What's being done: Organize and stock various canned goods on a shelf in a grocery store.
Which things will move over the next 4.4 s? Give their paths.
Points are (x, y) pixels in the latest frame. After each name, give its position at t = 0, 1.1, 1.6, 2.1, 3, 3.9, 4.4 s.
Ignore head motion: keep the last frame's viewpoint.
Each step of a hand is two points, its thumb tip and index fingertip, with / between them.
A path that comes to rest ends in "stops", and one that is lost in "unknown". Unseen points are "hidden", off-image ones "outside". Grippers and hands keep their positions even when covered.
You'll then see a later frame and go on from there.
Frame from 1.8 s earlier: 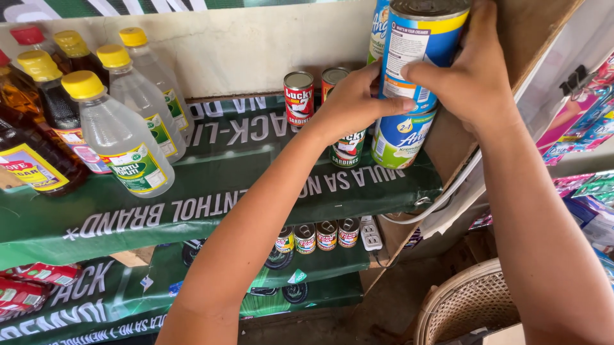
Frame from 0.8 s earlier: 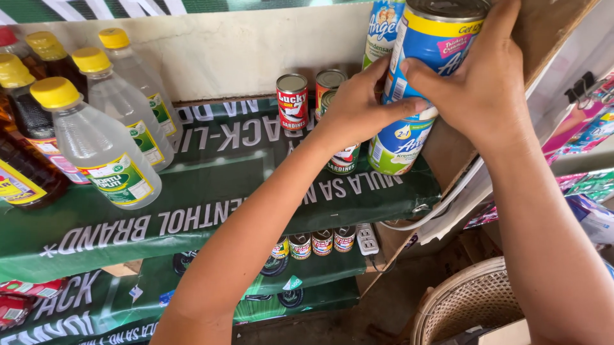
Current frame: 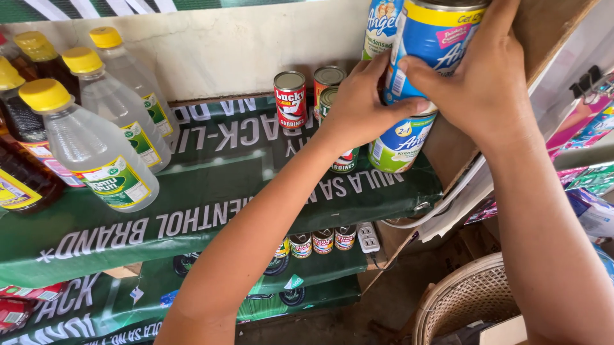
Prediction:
blue Angel evaporada can: (434, 53) (429, 58) (388, 66) (184, 90) (176, 102) (109, 98) (109, 98)
blue-green Angel kremdensada can: (400, 142) (400, 142) (400, 142) (400, 142) (400, 142) (400, 142) (412, 142)
left hand: (424, 108)/(403, 51) (423, 122)/(407, 73) (382, 128)/(348, 49) (253, 101)/(210, 45) (210, 174)/(217, 170) (218, 183)/(220, 174) (212, 191)/(214, 187)
right hand: (407, 64)/outside (403, 86)/(498, 4) (394, 104)/(472, 25) (227, 121)/(263, 49) (192, 107)/(220, 61) (411, 94)/(416, 63) (403, 152)/(443, 90)

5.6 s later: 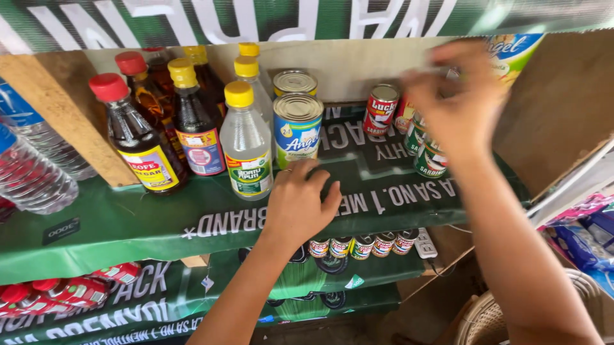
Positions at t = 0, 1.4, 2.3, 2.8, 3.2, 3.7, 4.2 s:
green and cream Angel condensada can: (510, 58) (299, 66) (295, 70) stops
blue Angel evaporada can: (474, 107) (474, 107) (474, 107) (474, 107) (478, 104) (493, 71) (302, 80)
right hand: (413, 72)/(436, 59) (295, 40)/(307, 17) (289, 50)/(294, 38) (362, 66)/(389, 57) (466, 104)/(519, 77) (466, 96)/(523, 50) (292, 67)/(302, 47)

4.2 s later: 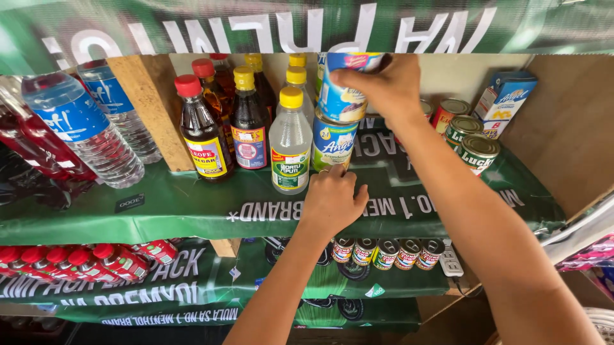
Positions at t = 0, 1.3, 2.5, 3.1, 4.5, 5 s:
orange Lucky 7 can: (448, 115) (448, 115) (453, 123) (524, 140) (528, 124) (528, 124)
green Lucky 7 sardine can: (460, 134) (460, 134) (460, 134) hidden (506, 130) (564, 145)
green Lucky 7 sardine can: (477, 155) (477, 155) (477, 155) (477, 155) (501, 164) (564, 176)
left hand: (365, 187)/(347, 188) (409, 173)/(402, 160) (476, 110)/(470, 84) (541, 126)/(535, 107) (460, 143)/(492, 124) (510, 154)/(554, 134)
right hand: (338, 77)/(348, 61) (487, 129)/(495, 117) (516, 204)/(543, 163) (534, 293)/(546, 275) (483, 165)/(533, 133) (541, 178)/(596, 158)

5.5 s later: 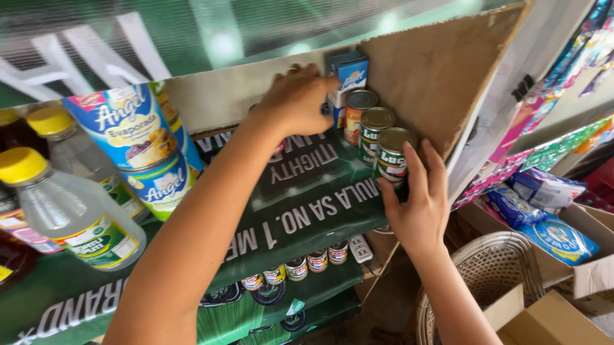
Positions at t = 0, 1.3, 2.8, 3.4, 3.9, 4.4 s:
red Lucky 7 sardine can: (278, 146) (331, 122) (323, 110) hidden hidden hidden
left hand: (325, 124)/(335, 87) (336, 125)/(327, 87) (337, 183)/(320, 159) outside outside unknown
right hand: (380, 177)/(409, 145) (389, 243)/(403, 228) (330, 314)/(329, 299) outside outside outside

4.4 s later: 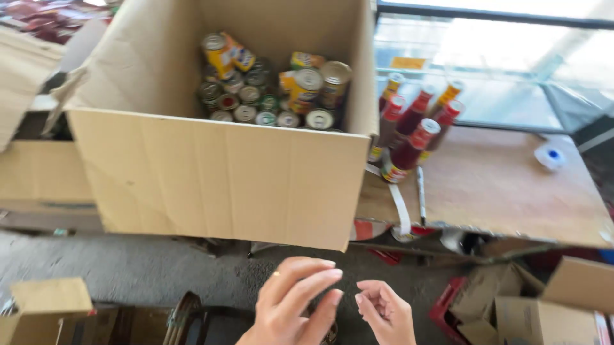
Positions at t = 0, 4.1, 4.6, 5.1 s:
small orange pull-tab can: hidden (166, 53) (191, 47) (178, 41)
right hand: (360, 298)/(359, 288) (212, 92)/(195, 77) (240, 83)/(226, 72) (203, 110)/(201, 104)

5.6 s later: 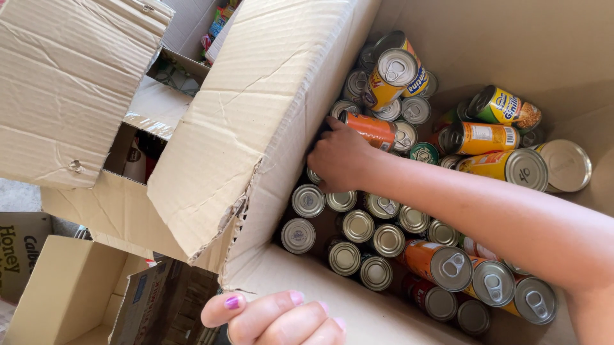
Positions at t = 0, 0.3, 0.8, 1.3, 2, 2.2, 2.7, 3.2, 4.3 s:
green Lucky 7 sardine can: (316, 173) (319, 172) (388, 171) (357, 227) (344, 239) (337, 241) (348, 249) (358, 264) outside
green Lucky 7 sardine can: (341, 198) (341, 198) (341, 198) hidden hidden hidden hidden (352, 190) outside
left hand: (331, 320)/(334, 324) (340, 332)/(336, 326) (387, 253)/(331, 159) (366, 256)/(318, 162) (360, 255)/(317, 173) (364, 262)/(315, 175) (355, 267)/(336, 186) (361, 271)/(352, 203) outside
right hand: (327, 188)/(332, 167) (333, 188)/(333, 161) (415, 203)/(397, 124) (371, 156)/(337, 143) (323, 197)/(328, 184) (331, 196)/(332, 184) (327, 203)/(331, 191) (366, 203)/(373, 182) outside

